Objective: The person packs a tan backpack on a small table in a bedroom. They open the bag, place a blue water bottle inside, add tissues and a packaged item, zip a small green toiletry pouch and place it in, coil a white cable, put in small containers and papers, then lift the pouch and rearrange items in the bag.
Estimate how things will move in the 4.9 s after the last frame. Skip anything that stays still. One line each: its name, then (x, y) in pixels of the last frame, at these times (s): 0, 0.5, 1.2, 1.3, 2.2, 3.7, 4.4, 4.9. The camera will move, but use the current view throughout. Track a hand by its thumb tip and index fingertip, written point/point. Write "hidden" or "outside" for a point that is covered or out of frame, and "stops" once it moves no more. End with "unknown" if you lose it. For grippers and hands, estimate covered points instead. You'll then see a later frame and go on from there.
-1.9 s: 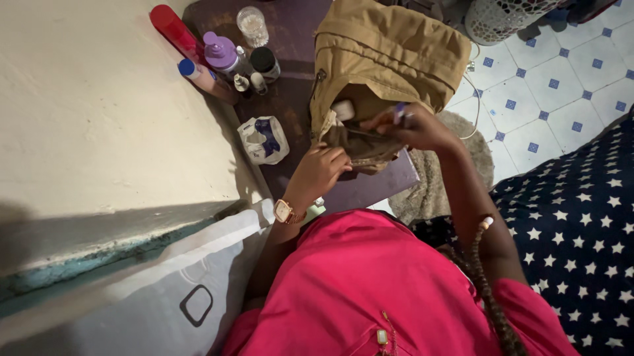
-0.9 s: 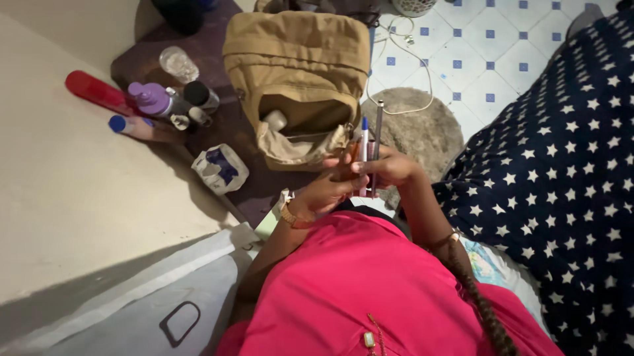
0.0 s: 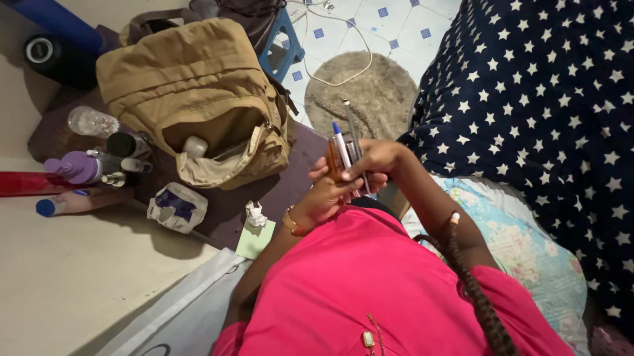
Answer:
tan backpack: (196, 102) (196, 102) (196, 102) (196, 102) (196, 102) (160, 67) (118, 47) (104, 31)
bunch of pens: (346, 155) (339, 151) (335, 161) (342, 161) (321, 167) (55, 60) outside (16, 76)
mint green toiletry pouch: hidden hidden (492, 263) (492, 263) (517, 209) (230, 154) stops
left hand: (362, 180)/(373, 172) (336, 173)/(348, 171) (341, 173)/(348, 172) (347, 170)/(352, 170) (325, 181)/(330, 187) (85, 70)/(68, 78) (37, 66)/(35, 79) (42, 67)/(42, 72)
right hand: (344, 174)/(321, 163) (331, 150)/(318, 136) (509, 219)/(537, 226) (527, 243)/(563, 259) (497, 215)/(510, 207) (233, 140)/(229, 104) (208, 95)/(195, 73) (228, 87)/(211, 33)

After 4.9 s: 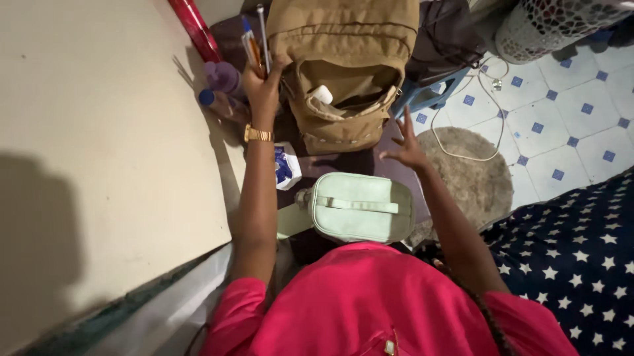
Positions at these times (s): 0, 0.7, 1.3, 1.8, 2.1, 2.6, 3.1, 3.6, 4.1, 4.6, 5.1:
tan backpack: (342, 59) (321, 100) stops
bunch of pens: (256, 49) (339, 159) (385, 178) (426, 178) (359, 214) (355, 188) (326, 229) (339, 232) (398, 199) (415, 175) (339, 219)
mint green toiletry pouch: (361, 207) (349, 186) (343, 184) (343, 184) (347, 179) (349, 173) (352, 182) (361, 186) (351, 182) (353, 181) (361, 189)
left hand: (281, 61)/(272, 55) (350, 172)/(348, 175) (379, 204)/(379, 197) (329, 199)/(325, 191) (310, 204)/(302, 191) (314, 209)/(311, 203) (323, 219)/(321, 205) (320, 218)/(323, 202) (313, 198)/(326, 194) (341, 195)/(346, 186) (356, 198)/(351, 184)
right hand: (379, 158)/(406, 108) (378, 156)/(380, 146) (382, 174)/(373, 175) (412, 177)/(404, 175) (350, 221)/(353, 217) (346, 196)/(351, 190) (335, 232)/(322, 220) (341, 233)/(346, 230) (389, 204)/(396, 207) (401, 180)/(408, 182) (355, 217)/(355, 210)

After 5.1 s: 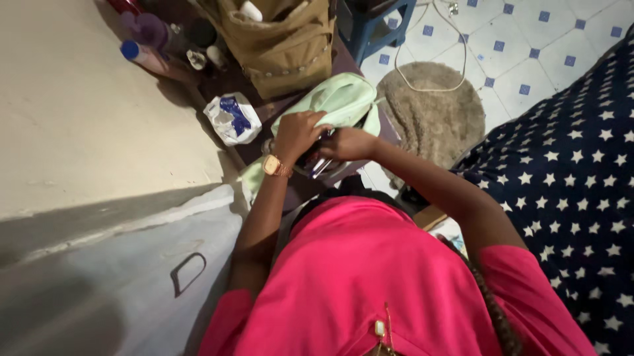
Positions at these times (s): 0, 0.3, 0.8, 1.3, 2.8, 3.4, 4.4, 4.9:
tan backpack: (279, 30) (279, 30) (279, 30) outside outside outside outside outside
mint green toiletry pouch: (332, 114) (323, 114) (317, 114) (300, 113) (300, 113) (300, 113) (324, 111) (326, 121)
white earbud case: (251, 12) (251, 12) (251, 12) (235, 20) (329, 102) (401, 95) hidden hidden
left hand: (332, 133)/(325, 119) (332, 139)/(326, 124) (329, 159)/(325, 138) (240, 56)/(241, 51) (323, 111)/(320, 94) (338, 137)/(324, 95) (331, 136)/(331, 126) (254, 74)/(242, 73)
right hand: (337, 158)/(336, 151) (335, 154)/(321, 147) (361, 165)/(347, 161) (247, 15)/(233, 8) (342, 103)/(336, 90) (373, 103)/(418, 83) (324, 138)/(316, 121) (362, 156)/(350, 153)

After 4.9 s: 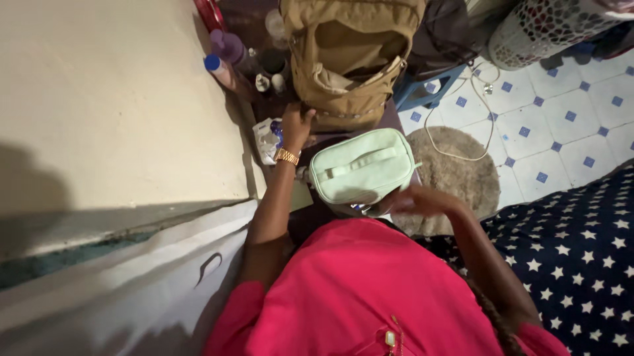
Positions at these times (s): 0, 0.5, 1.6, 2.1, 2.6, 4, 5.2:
tan backpack: (352, 47) (361, 30) (360, 30) (355, 27) (354, 36) (356, 37) (360, 45)
white charger plug: hidden hidden hidden hidden hidden (369, 105) (369, 141)
white charging cable: hidden hidden hidden hidden hidden (364, 111) (374, 154)
left hand: (314, 109)/(304, 105) (312, 112)/(310, 118) (319, 111)/(320, 102) (362, 122)/(349, 100) (375, 112)/(373, 109) (362, 116)/(368, 92) (353, 140)/(366, 126)
right hand: (393, 211)/(381, 205) (318, 121)/(312, 106) (336, 106)/(340, 98) (394, 89)/(396, 93) (394, 96)/(393, 98) (359, 142)/(360, 129) (387, 154)/(394, 156)

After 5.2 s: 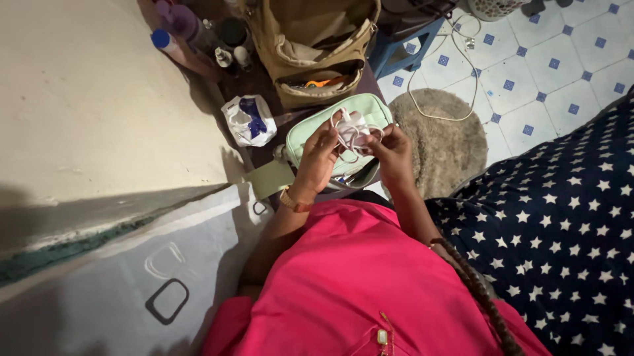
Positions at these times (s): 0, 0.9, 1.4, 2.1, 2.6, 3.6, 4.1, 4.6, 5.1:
white charger plug: (349, 129) (326, 123) (350, 119) (367, 131) (367, 143) (393, 133) (366, 131) (365, 128) (374, 135)
white charging cable: (355, 141) (353, 141) (324, 153) (352, 132) (354, 153) (332, 153) (354, 165) (366, 161) (356, 174)
left hand: (331, 130)/(343, 113) (322, 134)/(319, 104) (320, 120)/(333, 110) (339, 125)/(354, 113) (357, 125)/(366, 120) (343, 128)/(341, 124) (363, 138)/(359, 136) (362, 139)/(358, 128) (373, 152)/(360, 124)
right hand: (368, 139)/(377, 140) (375, 149)/(380, 151) (338, 189)/(338, 180) (356, 146)/(368, 132) (386, 146)/(376, 129) (397, 136)/(393, 124) (378, 144)/(377, 124) (374, 142)/(377, 139) (392, 144)/(413, 131)

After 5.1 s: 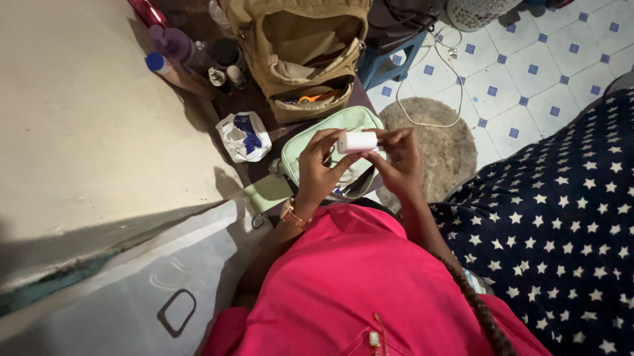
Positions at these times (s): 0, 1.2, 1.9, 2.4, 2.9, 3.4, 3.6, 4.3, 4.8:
white charging cable: (342, 180) (291, 150) (346, 169) (410, 130) (378, 115) (366, 157) (369, 156) (362, 149) (339, 143)
left hand: (357, 158)/(343, 132) (332, 163)/(331, 163) (330, 132)/(343, 127) (338, 159)/(341, 151) (306, 120)/(321, 127) (279, 130)/(281, 152) (335, 155)/(324, 161) (340, 144)/(345, 138) (321, 130)/(324, 130)
right hand: (375, 148)/(394, 135) (370, 145)/(368, 137) (351, 177)/(344, 146) (424, 121)/(411, 125) (400, 138)/(396, 135) (392, 164)/(389, 152) (381, 160)/(380, 153) (393, 144)/(390, 141) (361, 172)/(359, 161)

